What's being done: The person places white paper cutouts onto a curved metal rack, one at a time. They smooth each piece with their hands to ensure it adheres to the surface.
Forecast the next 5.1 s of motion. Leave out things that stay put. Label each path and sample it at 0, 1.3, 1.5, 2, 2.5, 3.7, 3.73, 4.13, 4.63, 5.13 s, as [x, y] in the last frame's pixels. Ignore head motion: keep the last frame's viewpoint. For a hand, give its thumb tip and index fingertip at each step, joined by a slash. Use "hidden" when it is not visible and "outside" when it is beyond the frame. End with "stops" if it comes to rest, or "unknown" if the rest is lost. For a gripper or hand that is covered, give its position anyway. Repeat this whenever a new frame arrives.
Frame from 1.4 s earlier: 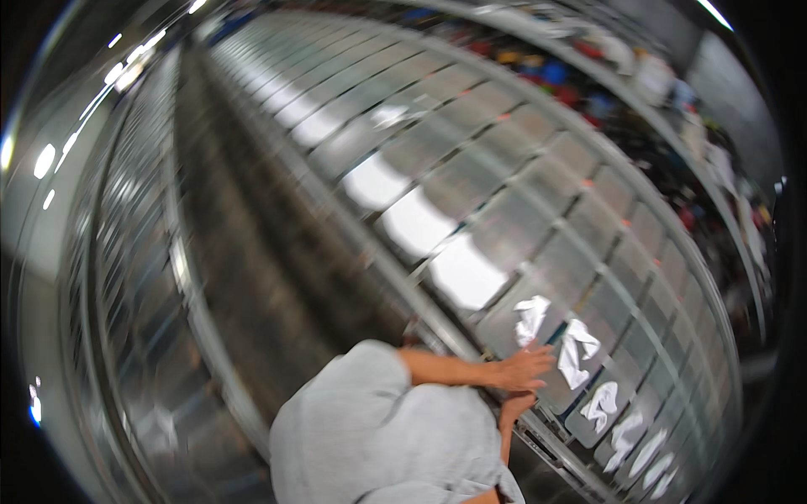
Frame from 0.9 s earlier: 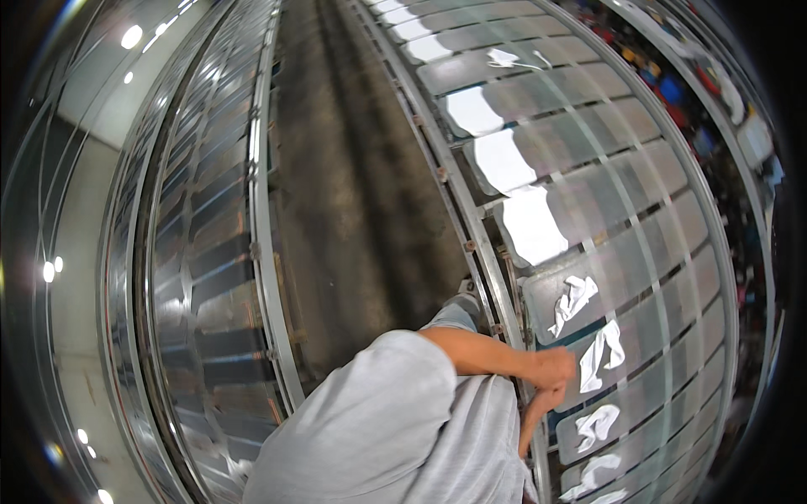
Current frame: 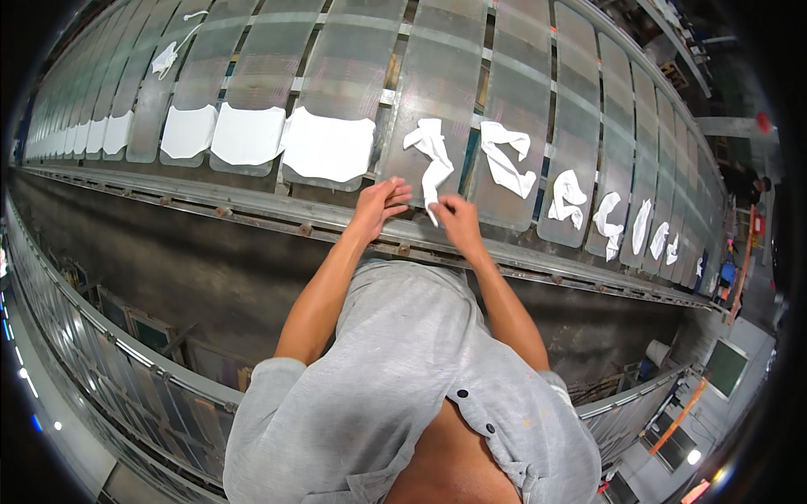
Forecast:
white cutout piece: [435, 159] [427, 195] [423, 192] [413, 189] [428, 193] [420, 189] [421, 196] [431, 140] [417, 188] [433, 175]
left hand: [396, 180]/[404, 184] [377, 195]/[378, 198] [375, 196]/[375, 198] [374, 197]/[365, 182] [370, 177]/[368, 168] [370, 177]/[369, 176] [370, 181]/[369, 179] [368, 134]/[371, 133] [360, 193]/[356, 196] [352, 161]/[322, 146]
right hand: [433, 208]/[435, 209] [506, 223]/[508, 231] [482, 221]/[492, 218] [457, 224]/[457, 216] [469, 213]/[469, 213] [469, 204]/[465, 205] [470, 207]/[466, 207] [509, 171]/[504, 168] [483, 218]/[481, 217] [504, 197]/[529, 193]

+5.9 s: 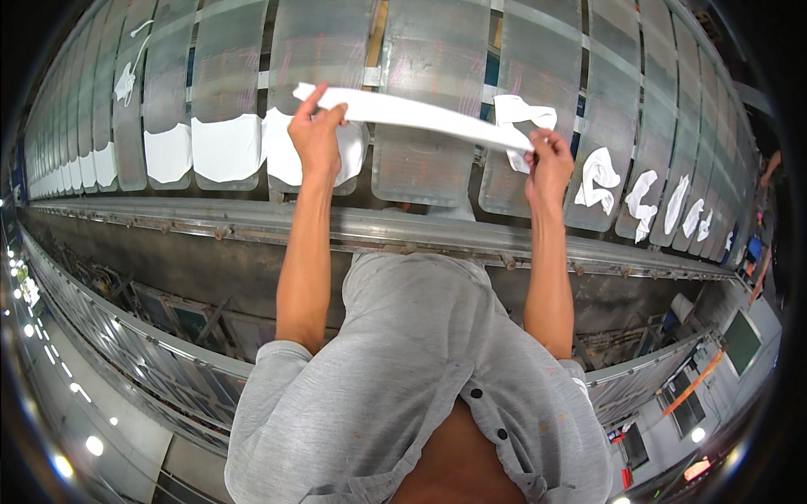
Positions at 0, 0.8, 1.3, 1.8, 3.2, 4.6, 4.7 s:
white cutout piece: [420, 115] [423, 139] [422, 151] [421, 158] [427, 121] [420, 148] [420, 149]
left hand: [345, 108]/[327, 85] [352, 156]/[321, 129] [357, 171]/[324, 142] [353, 176]/[322, 148] [353, 107]/[350, 101] [353, 160]/[358, 179] [354, 163]/[360, 181]
right hand: [534, 135]/[537, 129] [502, 161]/[514, 155] [499, 182]/[509, 175] [499, 184]/[514, 174] [514, 131]/[515, 127] [492, 180]/[497, 190] [491, 181]/[496, 191]

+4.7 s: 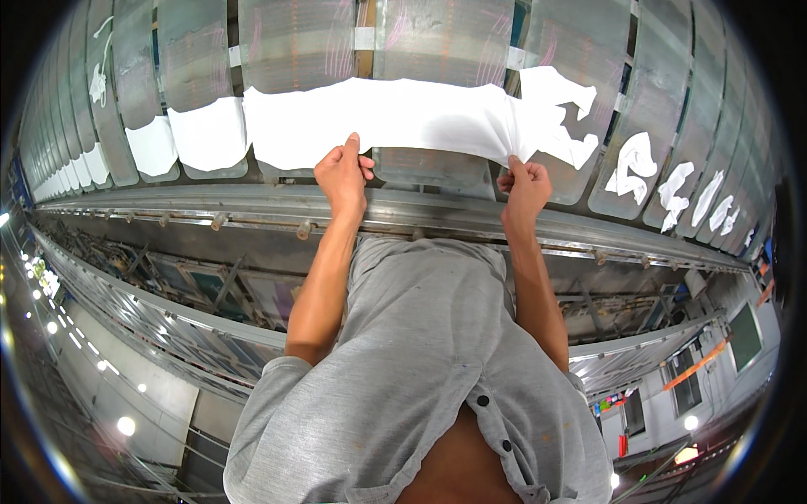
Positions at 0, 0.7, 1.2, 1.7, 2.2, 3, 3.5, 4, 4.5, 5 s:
white cutout piece: [431, 117] [432, 116] [433, 69] [427, 114] [429, 119] [428, 123] [428, 125] stops
left hand: [354, 135]/[362, 157] [361, 117]/[339, 92] [361, 85]/[331, 57] [368, 140]/[323, 108] [367, 144]/[318, 114] [364, 148]/[319, 117] stops
right hand: [514, 156]/[519, 168] [521, 142]/[528, 126] [519, 100]/[534, 92] [503, 150]/[518, 139] [504, 155]/[519, 142] [502, 160]/[515, 147] [498, 162]/[513, 149] stops

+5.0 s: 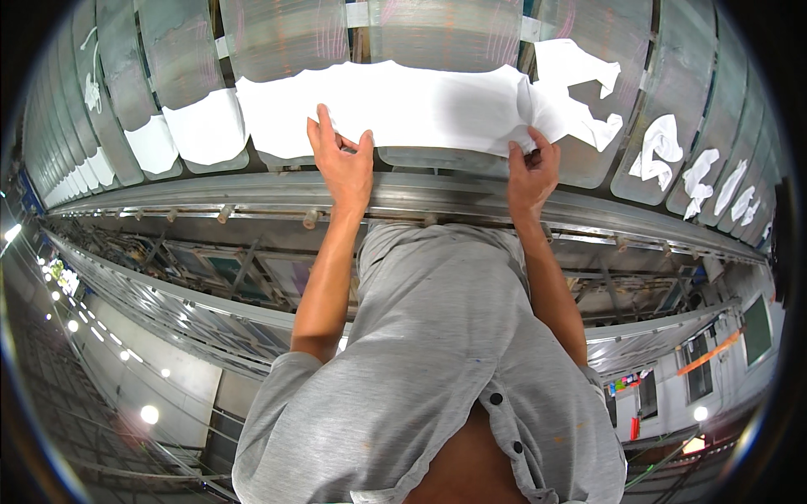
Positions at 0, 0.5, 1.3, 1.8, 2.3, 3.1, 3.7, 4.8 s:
white cutout piece: [434, 108] [434, 105] [431, 97] [430, 98] [431, 98] [432, 99] [446, 94] [447, 83]
left hand: [369, 136]/[319, 104] [376, 118]/[319, 96] [442, 125]/[408, 69] [479, 137]/[445, 75] [375, 67]/[367, 51] [315, 102]/[291, 94] [392, 108]/[362, 81] [427, 120]/[431, 119]
right hand: [511, 145]/[527, 130] [504, 138]/[521, 123] [503, 135]/[517, 118] [502, 134]/[517, 117] [503, 134]/[515, 117] [518, 125]/[554, 112] [498, 107]/[511, 88] [493, 130]/[491, 122]

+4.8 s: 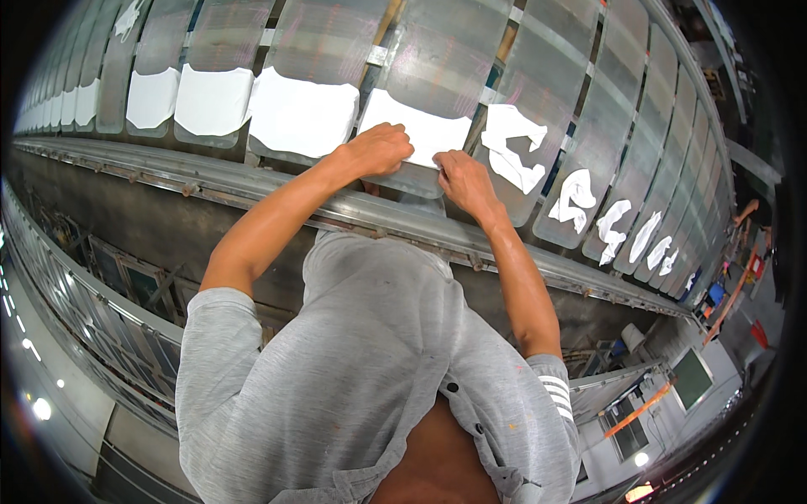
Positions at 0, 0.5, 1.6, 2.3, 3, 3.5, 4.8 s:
white cutout piece: [507, 146] [507, 146] [507, 146] [507, 146] [507, 146] [507, 146] [536, 184]
left hand: [393, 156]/[396, 156] [397, 158]/[406, 153] [380, 174]/[392, 169] [417, 165]/[425, 139] [441, 169]/[429, 117] [469, 184]/[459, 133] [529, 173]/[526, 177]
right hand: [443, 172]/[443, 166] [436, 170]/[441, 161] [438, 186]/[435, 178] [437, 202]/[431, 187] [490, 205]/[489, 198] [492, 234]/[493, 228] [530, 221]/[529, 222]

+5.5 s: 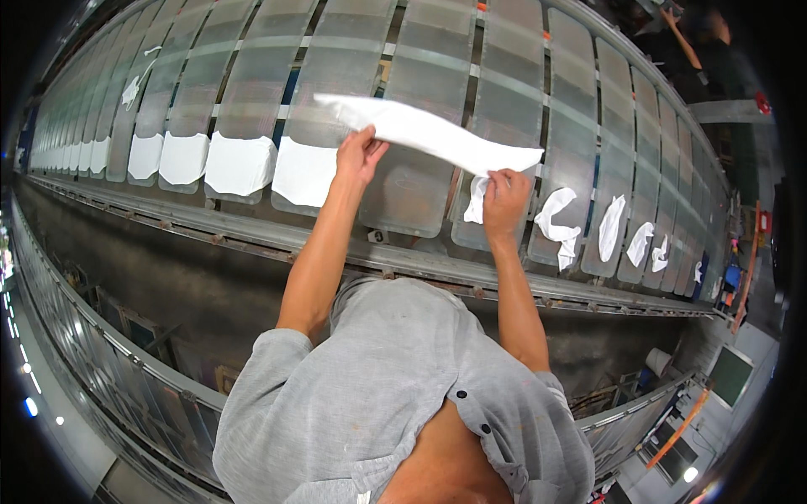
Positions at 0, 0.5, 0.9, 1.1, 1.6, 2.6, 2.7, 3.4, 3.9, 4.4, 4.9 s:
white cutout piece: [430, 132] [409, 209] [407, 219] [411, 216] [421, 130] [408, 182] [408, 183] [417, 115] [403, 181] [405, 187] [405, 188]
left hand: [370, 129]/[368, 130] [357, 208]/[349, 215] [344, 211]/[345, 208] [336, 201]/[338, 201] [346, 125]/[340, 131] [337, 191]/[330, 196] [338, 191]/[330, 197] [344, 116]/[337, 105] [341, 187]/[325, 168] [343, 197]/[326, 178] [342, 198]/[325, 178]
right hand: [492, 181]/[492, 174] [464, 239]/[463, 237] [480, 232]/[476, 230] [492, 225]/[488, 222] [493, 171]/[494, 172] [481, 211]/[483, 222] [482, 213]/[484, 222] [499, 159]/[503, 155] [476, 216]/[484, 211] stops

